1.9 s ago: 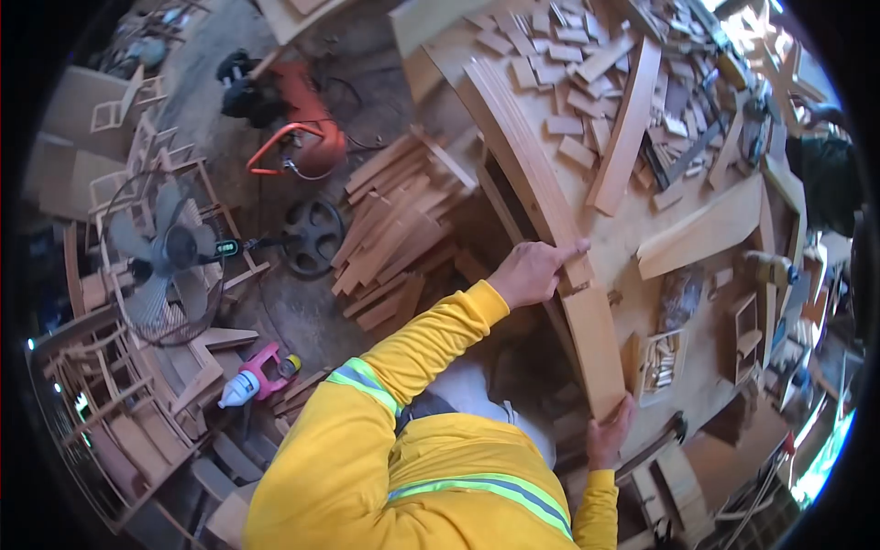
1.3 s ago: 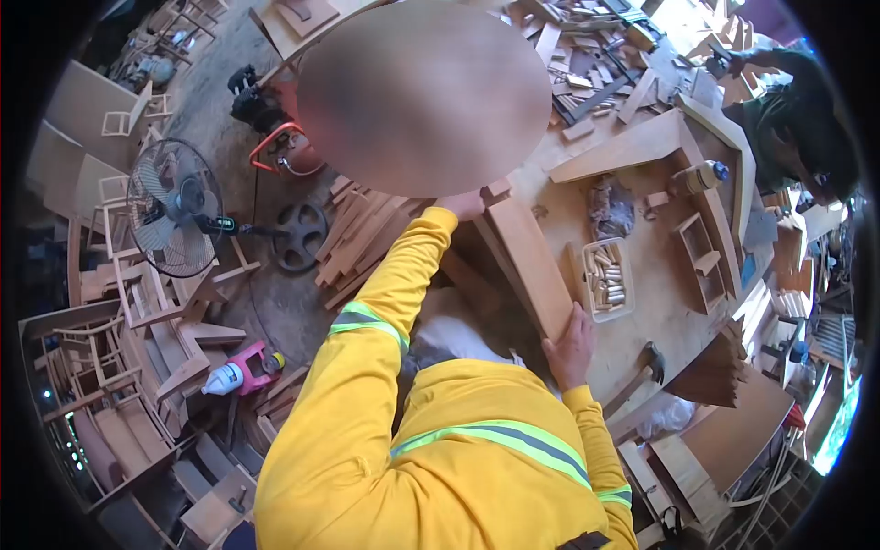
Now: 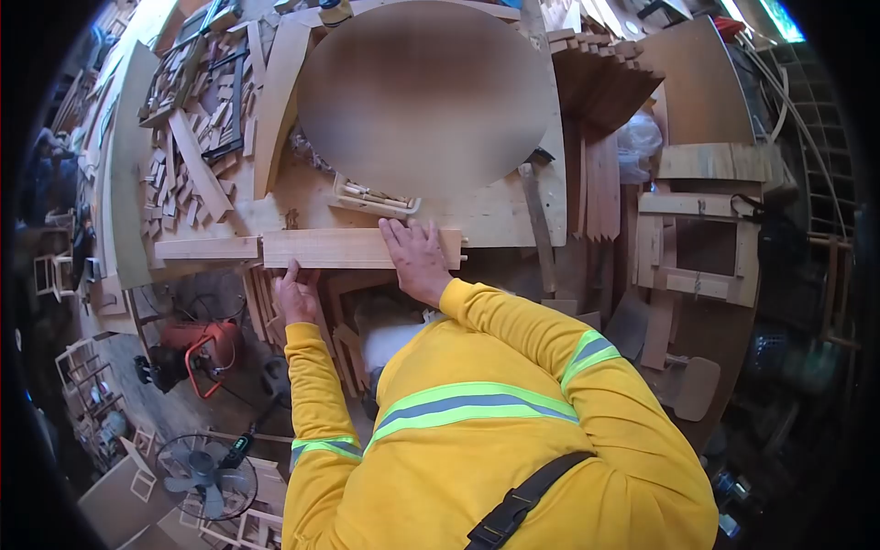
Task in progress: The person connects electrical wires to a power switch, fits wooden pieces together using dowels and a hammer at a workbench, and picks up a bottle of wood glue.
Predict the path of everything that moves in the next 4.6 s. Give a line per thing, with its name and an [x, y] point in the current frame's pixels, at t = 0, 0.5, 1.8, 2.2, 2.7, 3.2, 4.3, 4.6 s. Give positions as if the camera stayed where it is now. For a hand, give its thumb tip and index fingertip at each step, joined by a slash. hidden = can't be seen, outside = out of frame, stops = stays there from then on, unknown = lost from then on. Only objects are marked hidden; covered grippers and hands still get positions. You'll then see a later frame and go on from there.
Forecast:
short tapered wooden board with dowel: [360, 249] [359, 248] [372, 248] [361, 248] [347, 247] [347, 242] [322, 256] [314, 247]
left hand: [292, 259]/[292, 256] [289, 260]/[291, 256] [283, 257]/[293, 252] [291, 256]/[300, 252] [293, 257]/[299, 257] [288, 259]/[297, 257] [275, 270]/[281, 264] [261, 266]/[259, 252]
right hand: [403, 263]/[386, 220] [435, 256]/[437, 211] [463, 299]/[476, 239] [452, 292]/[471, 236] [454, 296]/[462, 234] [455, 295]/[465, 233] [509, 258]/[537, 224] [515, 251]/[541, 212]

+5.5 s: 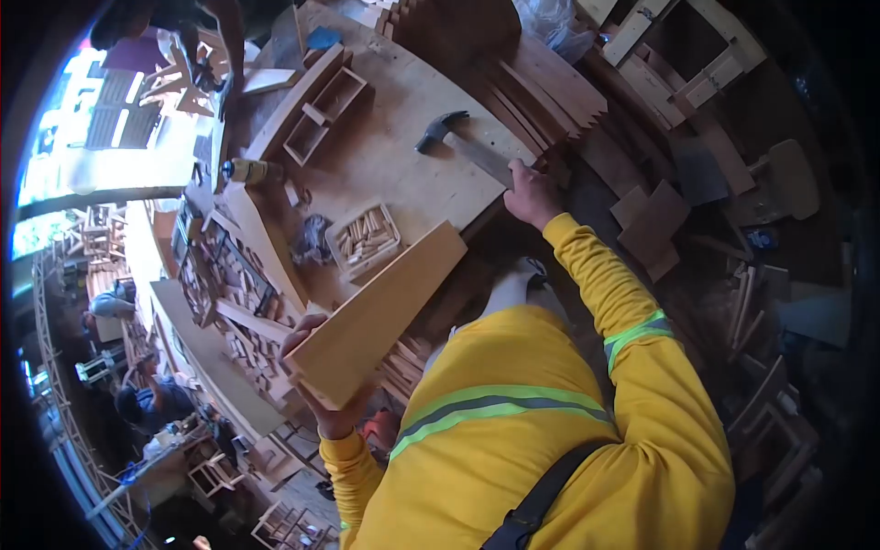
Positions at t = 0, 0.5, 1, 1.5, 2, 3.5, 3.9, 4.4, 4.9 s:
short tapered wooden board with dowel: [378, 316] [450, 326] [491, 255] [494, 233] [503, 226] [489, 243] [480, 256] [406, 319] [349, 331]
claw hammer with wooden handle: [477, 154] [610, 252] [612, 246] [613, 230] [614, 205] [582, 220] [546, 133] [448, 133] [459, 137]
left hand: [369, 376]/[302, 331] [452, 377]/[408, 342] [490, 300]/[458, 273] [491, 278]/[460, 247] [513, 252]/[472, 216] [502, 266]/[474, 230] [495, 272]/[465, 237] [414, 342]/[376, 321] [341, 356]/[345, 341]
right hand: [516, 191]/[513, 172] [601, 302]/[614, 288] [614, 287]/[623, 277] [624, 262]/[630, 250] [631, 246]/[631, 230] [591, 273]/[594, 254] [559, 199]/[569, 194] [424, 204]/[427, 171] [387, 326]/[346, 307]

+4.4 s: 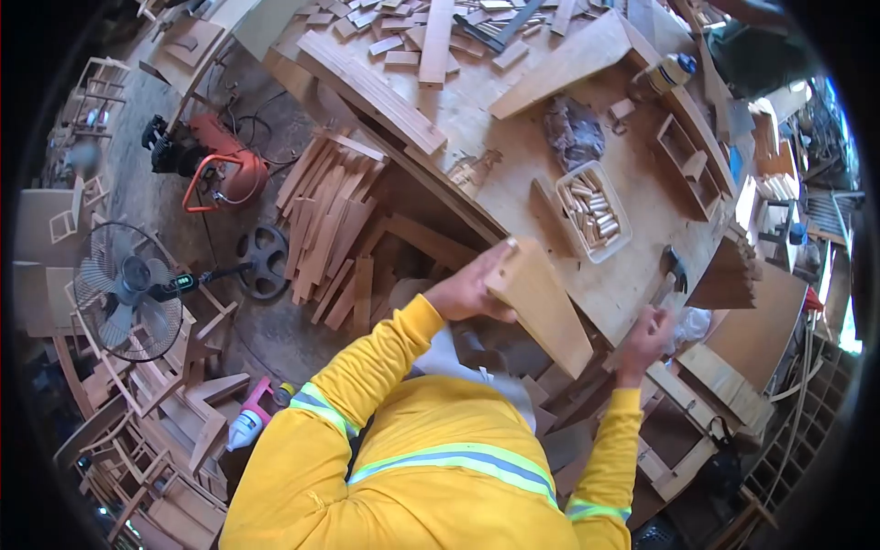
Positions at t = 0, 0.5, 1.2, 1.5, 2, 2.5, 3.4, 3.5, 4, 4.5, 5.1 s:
short tapered wooden board with dowel: [540, 305] [488, 198] [483, 202] [482, 200] [485, 202] [575, 378] [587, 362] [586, 358] [617, 392] stops
claw hammer with wooden handle: [660, 296] [655, 303] [655, 303] [655, 303] [655, 303] [655, 303] [655, 303] [655, 303] [658, 295] [681, 385] [640, 424]
left hand: [509, 317]/[516, 248] [454, 190]/[464, 186] [407, 138]/[402, 149] [413, 134]/[407, 147] [414, 126]/[411, 142] [417, 173]/[416, 179] [593, 405]/[617, 390] [603, 403]/[625, 391] [599, 399]/[634, 379] stops
right hand: [639, 308]/[657, 303] [500, 255]/[530, 201] [489, 242]/[515, 191] [489, 242]/[515, 189] [492, 242]/[516, 187] [543, 361]/[589, 344] [574, 381]/[595, 363] [579, 381]/[599, 365] [644, 317]/[657, 319] [665, 406]/[664, 398] [638, 450]/[646, 443]

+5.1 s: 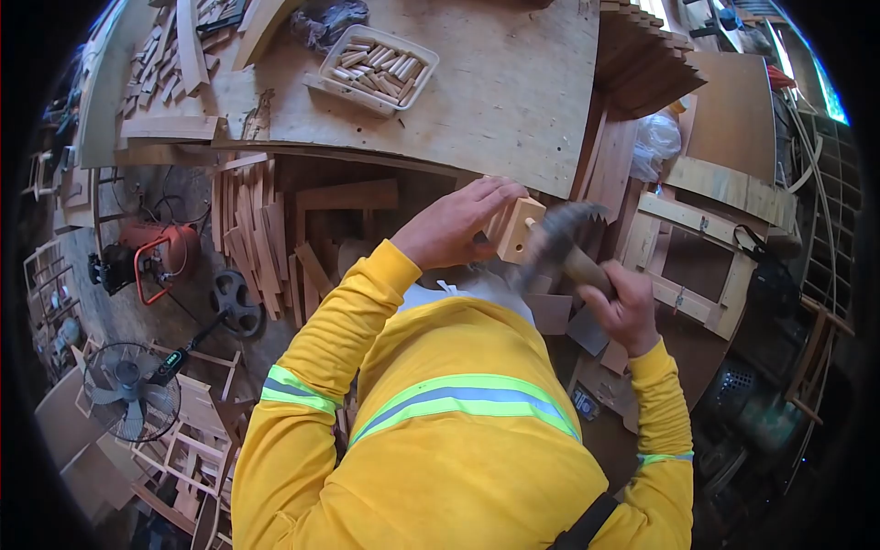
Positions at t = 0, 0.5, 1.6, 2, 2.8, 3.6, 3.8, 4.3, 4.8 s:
short tapered wooden board with dowel: [513, 227] [512, 226] [261, 178] [244, 165] [262, 138] [276, 134] [286, 138] [512, 120] [330, 129]
claw hammer with wooden handle: [577, 258] [603, 289] [511, 125] stops
left hand: [496, 248]/[526, 197] [495, 248]/[522, 198] [251, 209]/[270, 125] [203, 177]/[223, 147] [209, 135]/[217, 143] [208, 133]/[219, 140] [209, 139]/[219, 146] [243, 157]/[244, 157] [207, 121]/[189, 146]
right hand: [587, 298]/[606, 282] [579, 300]/[588, 290] [349, 183]/[374, 119] [269, 201]/[281, 143] [277, 164]/[271, 114] [282, 155]/[273, 108] [295, 164]/[289, 105] [458, 186]/[531, 102] [370, 193]/[378, 105]

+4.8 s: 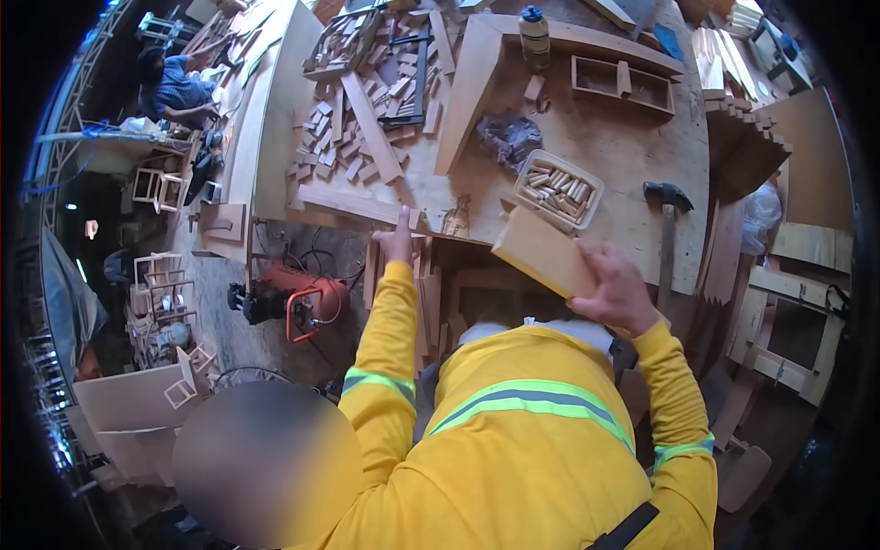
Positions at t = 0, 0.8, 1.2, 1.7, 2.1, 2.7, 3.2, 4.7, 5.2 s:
short tapered wooden board with dowel: [550, 256] [471, 244] [479, 251] [476, 253] [481, 252] [485, 256] [610, 278] [512, 278] [512, 269]
left hand: [406, 210]/[382, 227] [418, 204]/[416, 216] [422, 212]/[427, 222] [405, 219]/[407, 230] [415, 221]/[414, 231] [412, 220]/[411, 228] [448, 244]/[449, 258] [448, 255]/[449, 254] [448, 231]/[450, 234]
right hand: [577, 305]/[582, 241] [485, 271]/[478, 227] [488, 274]/[479, 229] [483, 275]/[474, 232] [485, 275]/[479, 232] [486, 278]/[483, 236] [591, 281]/[645, 251] [555, 264]/[569, 290] [552, 257]/[562, 287]

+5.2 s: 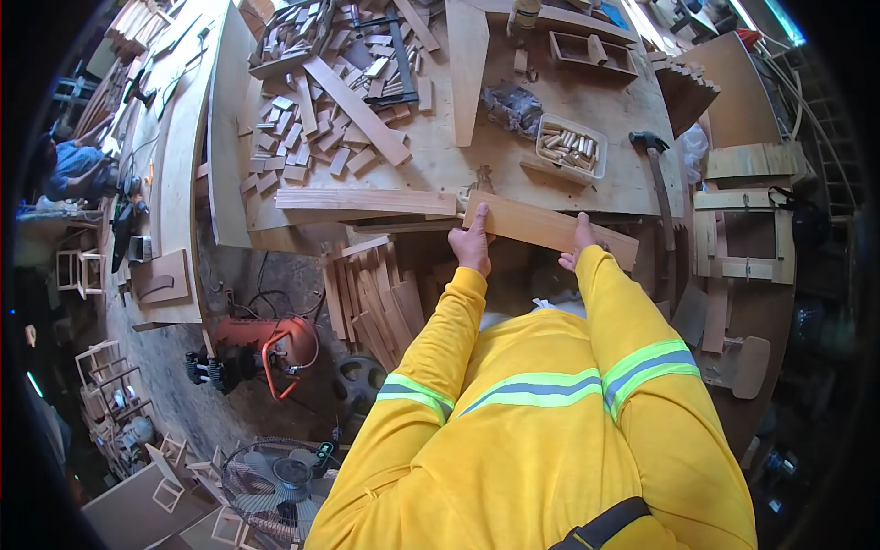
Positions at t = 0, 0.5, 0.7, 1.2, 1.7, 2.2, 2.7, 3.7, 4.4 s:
short tapered wooden board with dowel: [547, 230] [544, 226] [545, 225] [546, 220] [570, 226] [687, 200] [744, 200] [666, 260] [653, 238]
left hand: [482, 204]/[474, 211] [453, 207]/[464, 210] [440, 208]/[461, 210] [443, 209]/[461, 215] [443, 207]/[464, 217] [441, 208]/[459, 222] [553, 218]/[557, 227] [606, 242]/[606, 239] [598, 227]/[594, 223]
right hand: [580, 210]/[585, 238] [576, 203]/[583, 230] [576, 201]/[581, 227] [576, 195]/[583, 223] [607, 205]/[614, 237] [703, 190]/[734, 195] [730, 222]/[738, 193] [708, 283]/[709, 272] [676, 255]/[681, 244]

